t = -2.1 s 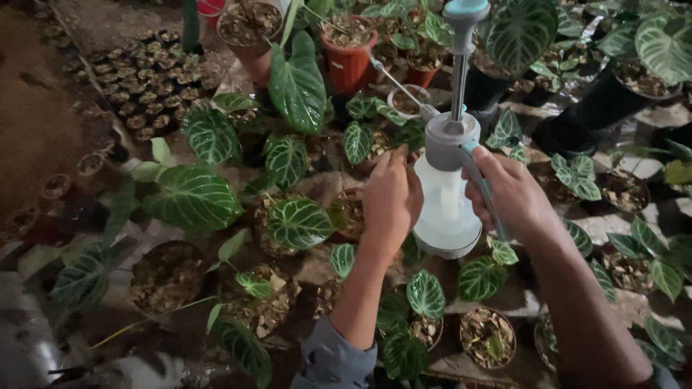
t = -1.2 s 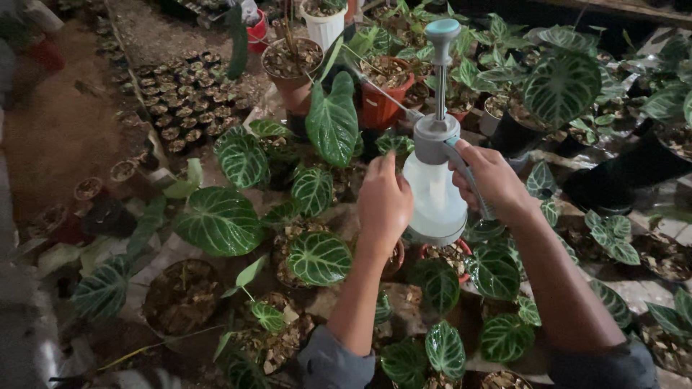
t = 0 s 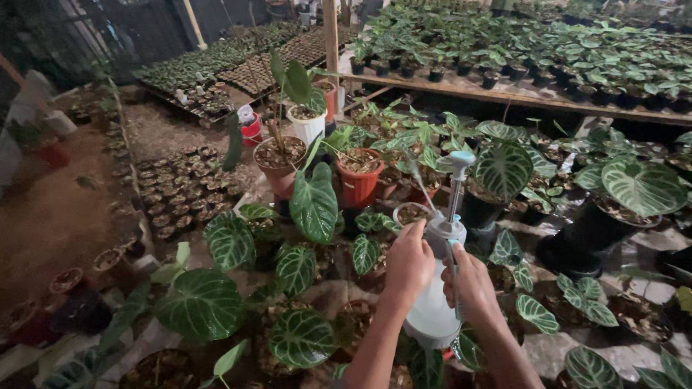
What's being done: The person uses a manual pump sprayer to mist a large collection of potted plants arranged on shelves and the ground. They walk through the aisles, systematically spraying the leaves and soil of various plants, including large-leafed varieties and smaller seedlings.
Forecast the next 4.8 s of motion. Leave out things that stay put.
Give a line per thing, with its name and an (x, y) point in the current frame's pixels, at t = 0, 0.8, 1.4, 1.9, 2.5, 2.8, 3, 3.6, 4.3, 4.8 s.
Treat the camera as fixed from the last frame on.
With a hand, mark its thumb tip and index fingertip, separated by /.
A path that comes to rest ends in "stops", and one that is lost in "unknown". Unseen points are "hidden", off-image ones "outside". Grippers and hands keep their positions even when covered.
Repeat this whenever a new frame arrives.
translucent pump sprayer with grey and teal top: (439, 270) (420, 275) (406, 276) (391, 269) (382, 245) (383, 251) (399, 257) (407, 265) (398, 259) (398, 263)
left hand: (423, 241)/(421, 220) (402, 243)/(402, 221) (389, 240)/(390, 220) (368, 229)/(368, 211) (362, 212)/(354, 196) (366, 222)/(359, 204) (384, 232)/(379, 216) (393, 246)/(384, 225) (385, 246)/(381, 222) (386, 246)/(382, 223)
right hand: (458, 245)/(445, 265) (441, 249)/(431, 273) (427, 254)/(417, 276) (407, 243)/(400, 269) (387, 207)/(382, 232) (394, 213)/(388, 237) (412, 226)/(402, 247) (419, 234)/(412, 257) (411, 231)/(403, 250) (411, 233)/(403, 253)

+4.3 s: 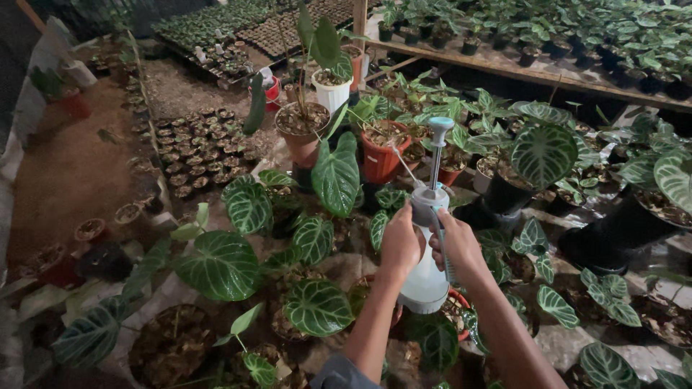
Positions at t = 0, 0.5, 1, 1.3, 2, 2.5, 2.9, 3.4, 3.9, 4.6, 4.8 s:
translucent pump sprayer with grey and teal top: (426, 240) (425, 243) (430, 243) (438, 245) (587, 333) outside outside outside outside outside outside
left hand: (412, 224)/(410, 199) (413, 225)/(411, 201) (418, 232)/(419, 202) (419, 235)/(423, 210) (530, 278)/(547, 248) (633, 324)/(665, 283) outside outside outside outside outside
right hand: (443, 211)/(432, 231) (443, 214)/(431, 234) (450, 215)/(434, 234) (468, 223)/(449, 239) (641, 328)/(607, 347) outside outside outside outside outside outside

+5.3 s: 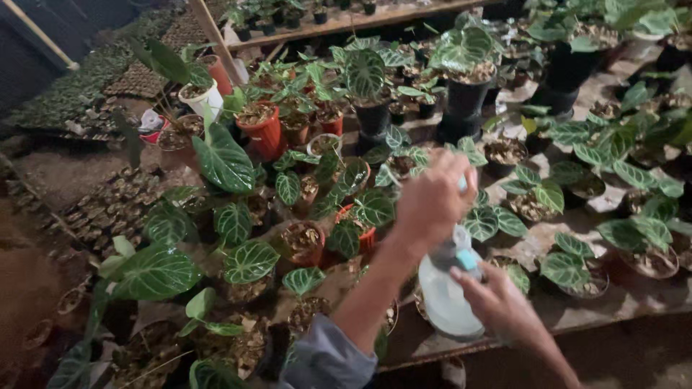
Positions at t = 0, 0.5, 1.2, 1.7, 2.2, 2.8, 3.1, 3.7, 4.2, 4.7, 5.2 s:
translucent pump sprayer with grey and teal top: (451, 276) (487, 209) (508, 105) (491, 72) (473, 100) (496, 120) (486, 133) (462, 143) (465, 137) (464, 132) (493, 141)
left hand: (471, 179)/(462, 181) (455, 161)/(437, 132) (453, 101)/(441, 89) (445, 97)/(436, 85) (436, 107)/(425, 96) (414, 118)/(407, 113) (393, 105)/(384, 101) (368, 59)/(365, 54) (372, 68)/(367, 58) (375, 69)/(369, 59) (380, 111)/(369, 101)
right hand: (456, 286)/(456, 281) (519, 184)/(510, 211) (520, 74)/(516, 100) (495, 36)/(492, 62) (482, 70)/(480, 94) (505, 116)/(504, 134) (498, 127)/(497, 144) (471, 142)/(472, 156) (470, 129)/(472, 146) (466, 120)/(470, 140) (499, 129)/(500, 150)

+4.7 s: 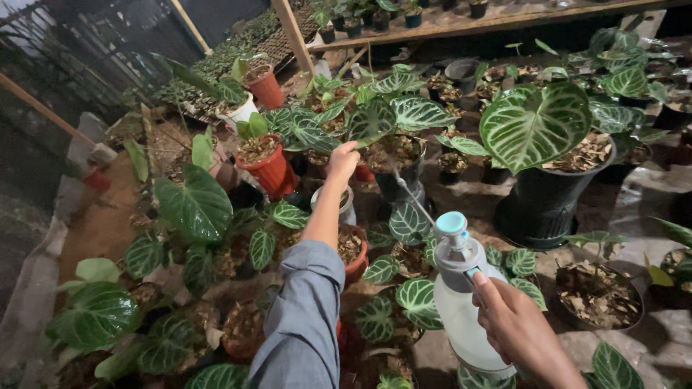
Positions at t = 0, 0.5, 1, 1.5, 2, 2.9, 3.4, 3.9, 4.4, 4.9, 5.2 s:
translucent pump sprayer with grey and teal top: (469, 294) (502, 355) outside outside outside outside outside outside outside outside outside
left hand: (365, 142)/(365, 123) (372, 197)/(367, 175) (371, 337)/(376, 309) outside outside outside outside (442, 336)/(446, 326) (409, 294)/(422, 285) (391, 342)/(393, 337) (381, 341)/(385, 327)
right hand: (478, 274)/(477, 309) (519, 339)/(510, 377) outside outside outside outside outside outside outside outside outside

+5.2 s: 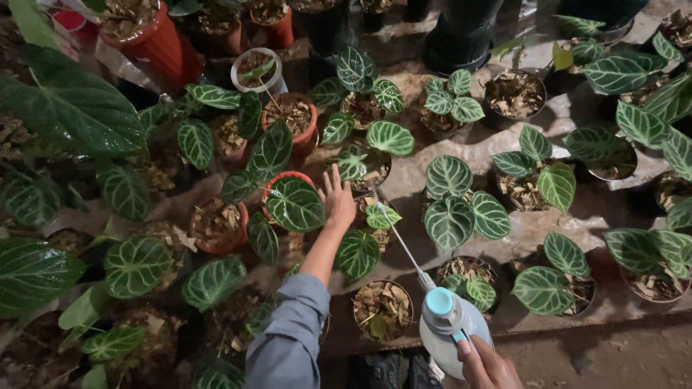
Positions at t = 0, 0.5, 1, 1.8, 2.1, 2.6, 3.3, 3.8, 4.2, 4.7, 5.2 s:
translucent pump sprayer with grey and teal top: (452, 327) (440, 334) (451, 331) outside outside outside outside (494, 386) outside outside outside
left hand: (348, 194)/(347, 182) (341, 160)/(352, 146) (343, 177)/(349, 161) (364, 269)/(344, 251) (347, 254)/(340, 248) (337, 245)/(336, 243) (384, 228)/(385, 214) (368, 222)/(373, 205) (370, 245)/(375, 229) (377, 333)/(371, 311) (462, 329)/(467, 314)
right hand: (467, 341)/(465, 360) (455, 357)/(449, 350) (465, 347)/(464, 361) outside outside outside outside outside outside outside outside

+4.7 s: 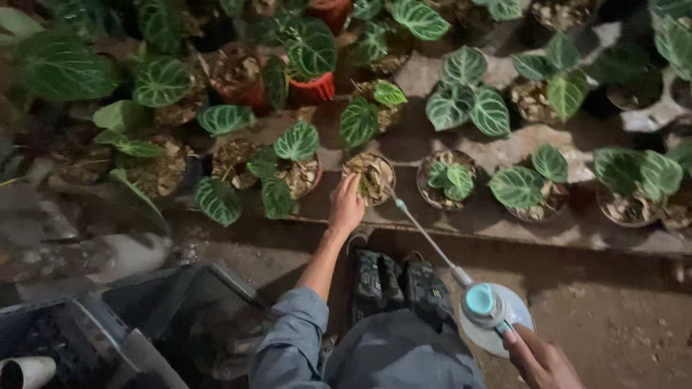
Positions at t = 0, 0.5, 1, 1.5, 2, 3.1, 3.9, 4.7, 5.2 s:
translucent pump sprayer with grey and teal top: (492, 314) (513, 356) (489, 361) (490, 348) (522, 358) (526, 330) (576, 386) (578, 354) (586, 360)
left hand: (359, 196)/(358, 175) (434, 209)/(443, 197) (448, 190)/(461, 176) (447, 187)/(461, 173) (452, 195)/(458, 184) (434, 175)/(440, 170) (479, 213)/(482, 206) (507, 199)/(514, 186) (497, 199)/(509, 192)
right hand: (510, 334)/(510, 349) (535, 378)/(521, 388) (507, 385)/outside (504, 373)/(492, 382) (536, 382)/outside (529, 342)/(527, 350) outside (590, 371)/(575, 381) (603, 383)/outside

